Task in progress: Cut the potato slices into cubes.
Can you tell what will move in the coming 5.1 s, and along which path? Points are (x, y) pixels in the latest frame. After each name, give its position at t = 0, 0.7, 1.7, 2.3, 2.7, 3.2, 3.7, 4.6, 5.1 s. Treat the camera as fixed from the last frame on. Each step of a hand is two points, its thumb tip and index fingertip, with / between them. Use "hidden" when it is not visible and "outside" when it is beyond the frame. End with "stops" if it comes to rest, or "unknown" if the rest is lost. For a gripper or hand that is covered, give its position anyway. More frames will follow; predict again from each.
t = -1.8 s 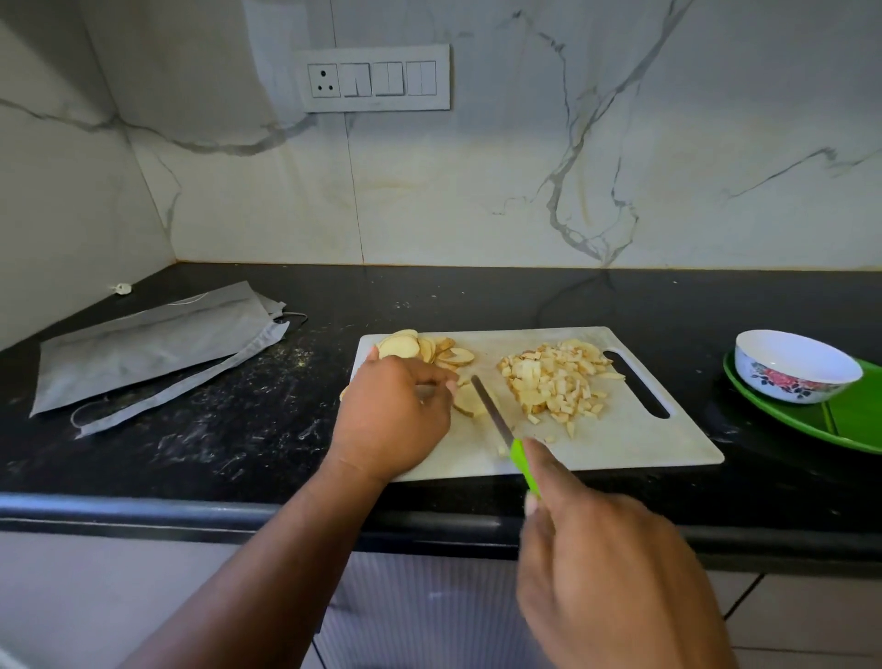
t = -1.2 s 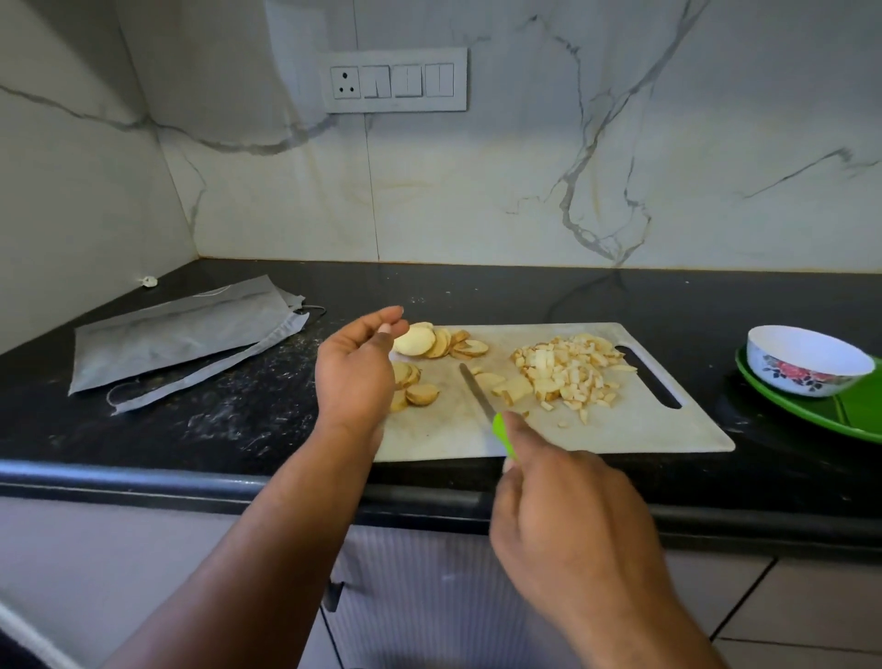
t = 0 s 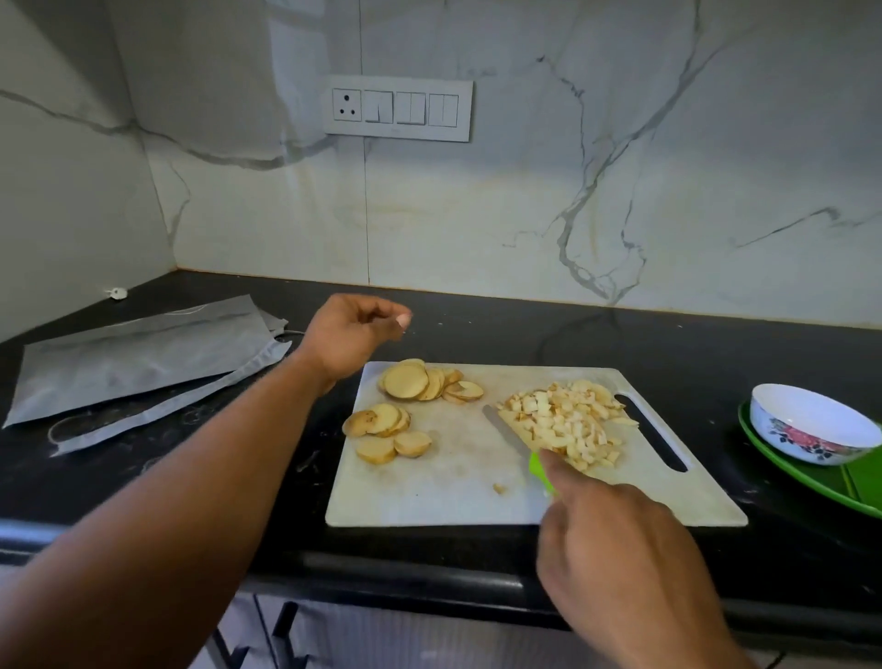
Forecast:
green-handled knife: (529, 455) (481, 343) (536, 456) (514, 450) (522, 476) (515, 475) (503, 475) (486, 471) (477, 476)
round potato slice: (404, 379) (404, 378) (459, 418) (472, 429) stops
left hand: (403, 319)/(409, 317) (415, 398)/(421, 361) (456, 398)/(467, 390) (473, 443)/(473, 411) (478, 437)/(470, 419) (480, 438)/(471, 421) (474, 441)/(465, 427) (458, 437)/(452, 432) (459, 435)/(454, 427)
right hand: (537, 474)/(532, 404) (508, 360)/(482, 333) (549, 475)/(540, 404) (523, 465)/(520, 394) (525, 490)/(518, 410) (515, 487)/(514, 403) (499, 492)/(505, 410) (480, 495)/(489, 415) (475, 507)/(486, 427)

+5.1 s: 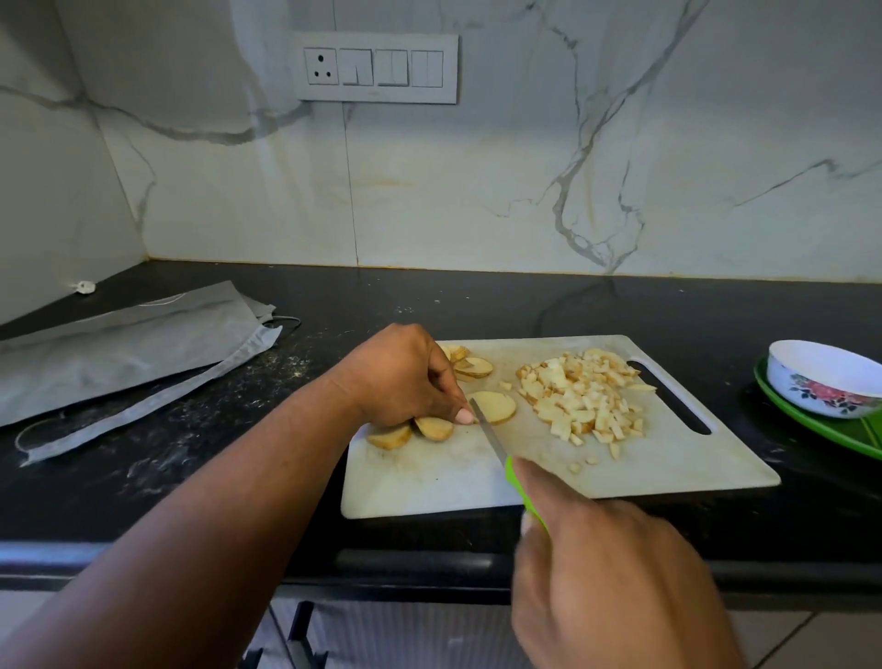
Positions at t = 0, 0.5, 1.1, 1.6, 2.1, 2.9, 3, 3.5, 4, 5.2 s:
green-handled knife: (506, 458) (491, 433) (540, 478) (630, 423) (644, 443) (559, 453) (557, 455) (536, 440) (548, 440) (539, 461)
round potato slice: (491, 407) (490, 407) (486, 408) (523, 403) (535, 432) (515, 419) (512, 419) (516, 425) (516, 422) (499, 419)
left hand: (473, 414)/(466, 406) (464, 409)/(462, 402) (464, 409)/(462, 402) (538, 405)/(480, 388) (494, 433)/(524, 430) (496, 420)/(490, 357) (498, 424)/(487, 360) (501, 428)/(494, 431) (500, 427)/(493, 420) (486, 417)/(474, 417)
right hand: (506, 492)/(511, 403) (493, 453)/(496, 374) (556, 487)/(546, 397) (657, 458)/(627, 388) (679, 473)/(642, 403) (568, 499)/(566, 404) (569, 500)/(571, 403) (542, 472)/(536, 395) (555, 473)/(549, 385) (542, 500)/(543, 402)

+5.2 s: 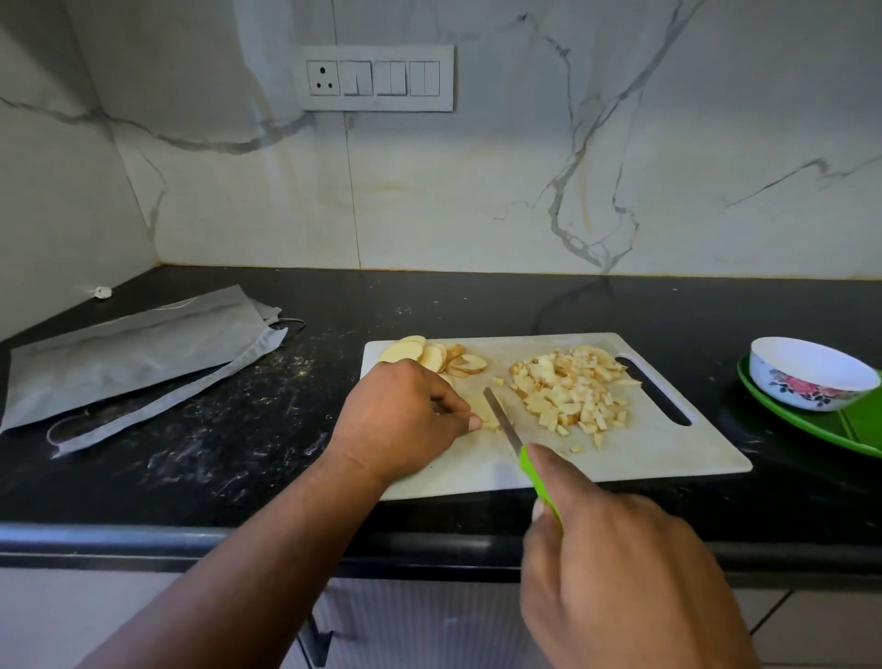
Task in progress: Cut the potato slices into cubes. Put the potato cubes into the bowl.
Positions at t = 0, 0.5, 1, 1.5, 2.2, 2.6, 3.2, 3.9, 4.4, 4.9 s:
green-handled knife: (520, 448) (511, 475) (454, 445) (483, 434) (522, 432) (529, 430) (414, 372) stops
bunch of potato cubes: (571, 388) (571, 388) (571, 388) (571, 388) (571, 388) (571, 388) (528, 394) (561, 401) (542, 401) (528, 389)
left hand: (478, 411)/(466, 411) (476, 409)/(470, 408) (415, 346)/(426, 340) (414, 320)/(408, 314) (413, 375)/(407, 314) (413, 367)/(404, 312) (450, 327)/(439, 316) (629, 443)/(565, 305) (572, 280)/(513, 269) (539, 267)/(539, 289)
right hand: (520, 483)/(524, 395) (509, 516)/(518, 419) (453, 487)/(468, 403) (489, 463)/(496, 389) (530, 453)/(526, 383) (539, 454)/(539, 385) (529, 349)/(542, 318) (565, 364)/(550, 341) (550, 446)/(527, 341) (509, 412)/(500, 351)

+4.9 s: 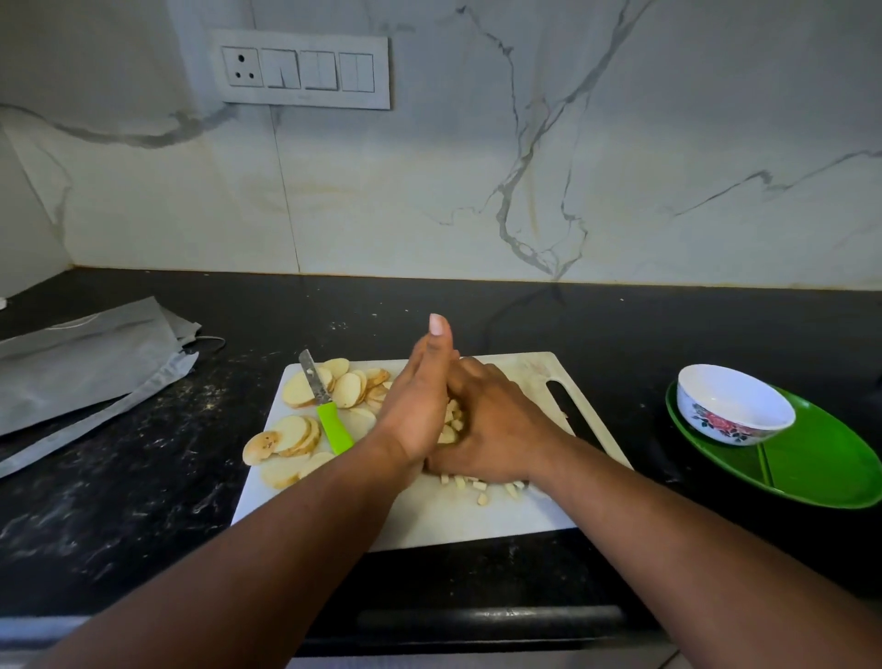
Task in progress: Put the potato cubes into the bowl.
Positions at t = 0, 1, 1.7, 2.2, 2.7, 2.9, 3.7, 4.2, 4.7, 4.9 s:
bunch of potato cubes: (452, 423) (465, 368) (755, 305) (747, 342) (756, 407) stops
bunch of potato cubes: hidden (480, 433) (480, 433) (480, 433) (480, 433) (480, 433) (453, 417) (436, 411) (434, 406) (467, 439)
left hand: (441, 314)/(461, 320) (434, 305)/(466, 323) (708, 271)/(760, 287) (724, 288)/(770, 315) (757, 274)/(798, 319) (722, 247)/(768, 284) (462, 355)/(473, 297) (395, 285)/(432, 316) (441, 295)/(446, 339) (463, 306)/(456, 335)
right hand: (422, 458)/(420, 386) (438, 385)/(439, 386) (716, 297)/(699, 309) (752, 319)/(718, 330) (774, 328)/(751, 333) (815, 301)/(797, 314) (433, 446)/(476, 363) (417, 410)/(416, 379) (416, 414)/(409, 418) (451, 383)/(443, 395)

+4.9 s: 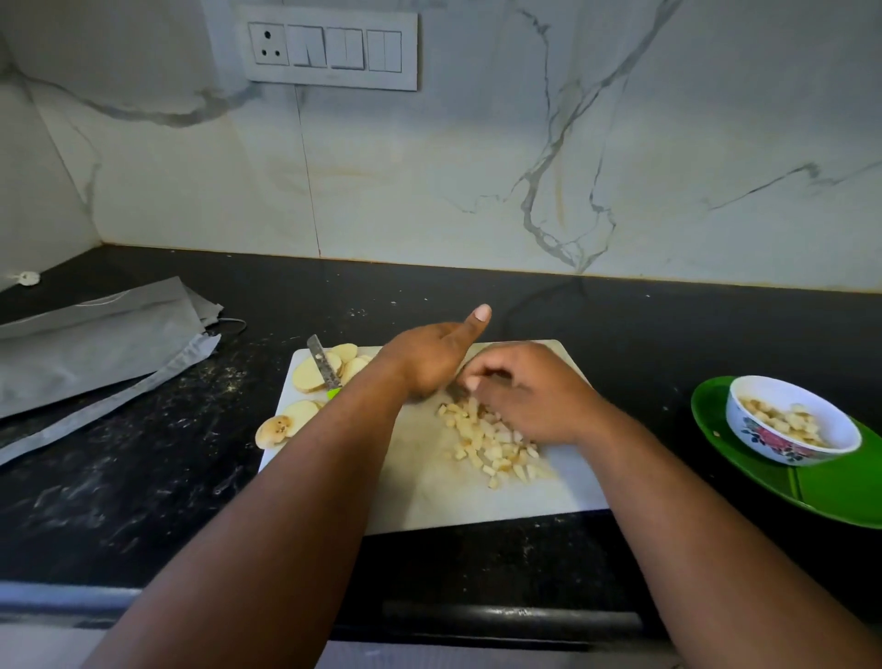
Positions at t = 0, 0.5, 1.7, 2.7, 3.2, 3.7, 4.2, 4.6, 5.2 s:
bunch of potato cubes: (485, 436) (491, 451) (457, 423) (787, 363) (785, 416) stops
small bunch of potato cubes: hidden hidden hidden (496, 442) (496, 442) (442, 430) (487, 447) (504, 454) (478, 441)
left hand: (486, 300)/(476, 328) (493, 299)/(489, 330) (470, 288)/(497, 335) (485, 299)/(522, 341) (480, 303)/(524, 341) (399, 267)/(471, 307) (408, 266)/(476, 305) (429, 275)/(491, 314) (470, 295)/(496, 334)
right hand: (470, 378)/(461, 389) (478, 523)/(474, 385) (438, 423)/(461, 433) (770, 335)/(754, 337) (773, 351)/(752, 347) (421, 442)/(431, 424) (452, 398)/(456, 390) (491, 432)/(515, 404) (452, 431)/(470, 446)

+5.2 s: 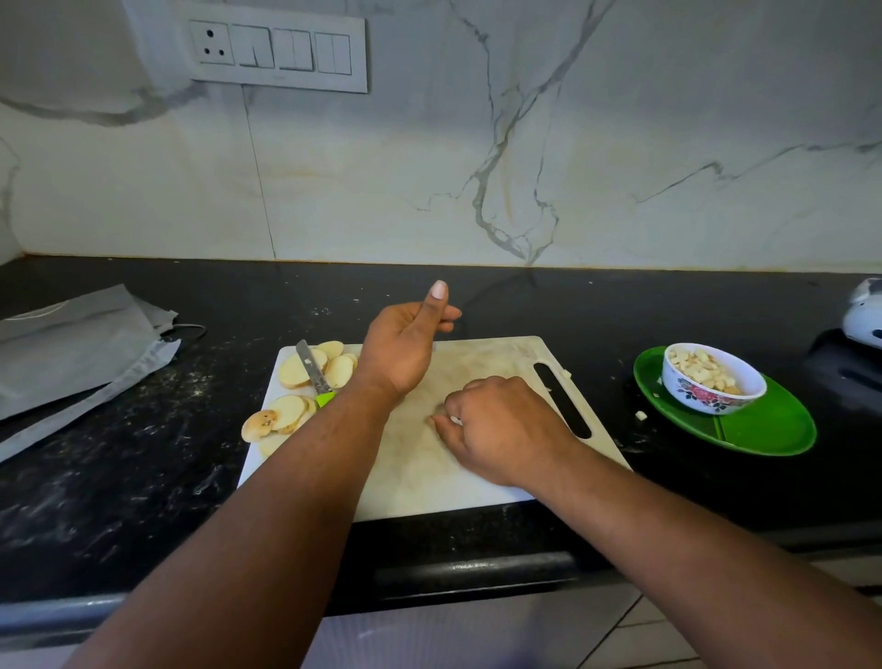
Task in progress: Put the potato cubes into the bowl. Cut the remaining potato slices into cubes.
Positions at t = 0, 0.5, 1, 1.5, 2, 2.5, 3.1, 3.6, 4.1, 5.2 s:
green-handled knife: (320, 386) (320, 386) (320, 386) (320, 386) (320, 386) (320, 386) (320, 386) (320, 386) (320, 386) (428, 359)
small bunch of potato cubes: (453, 418) (471, 388) (698, 313) (711, 371) stops
left hand: (438, 282)/(462, 319) (468, 311)/(465, 328) (507, 341)/(505, 338) (512, 334)/(505, 331) (492, 328)/(490, 328) (498, 334)/(491, 332) (519, 348)/(511, 344) (516, 347)/(509, 345) (458, 276)/(471, 282) (324, 382)/(306, 335)
right hand: (429, 410)/(446, 425) (458, 374)/(496, 406) (677, 264)/(685, 292) (673, 285)/(669, 299) (489, 426)/(487, 424) (506, 413)/(496, 420) (653, 343)/(653, 343) (732, 345)/(710, 347) (513, 363)/(510, 364) (448, 378)/(471, 379)

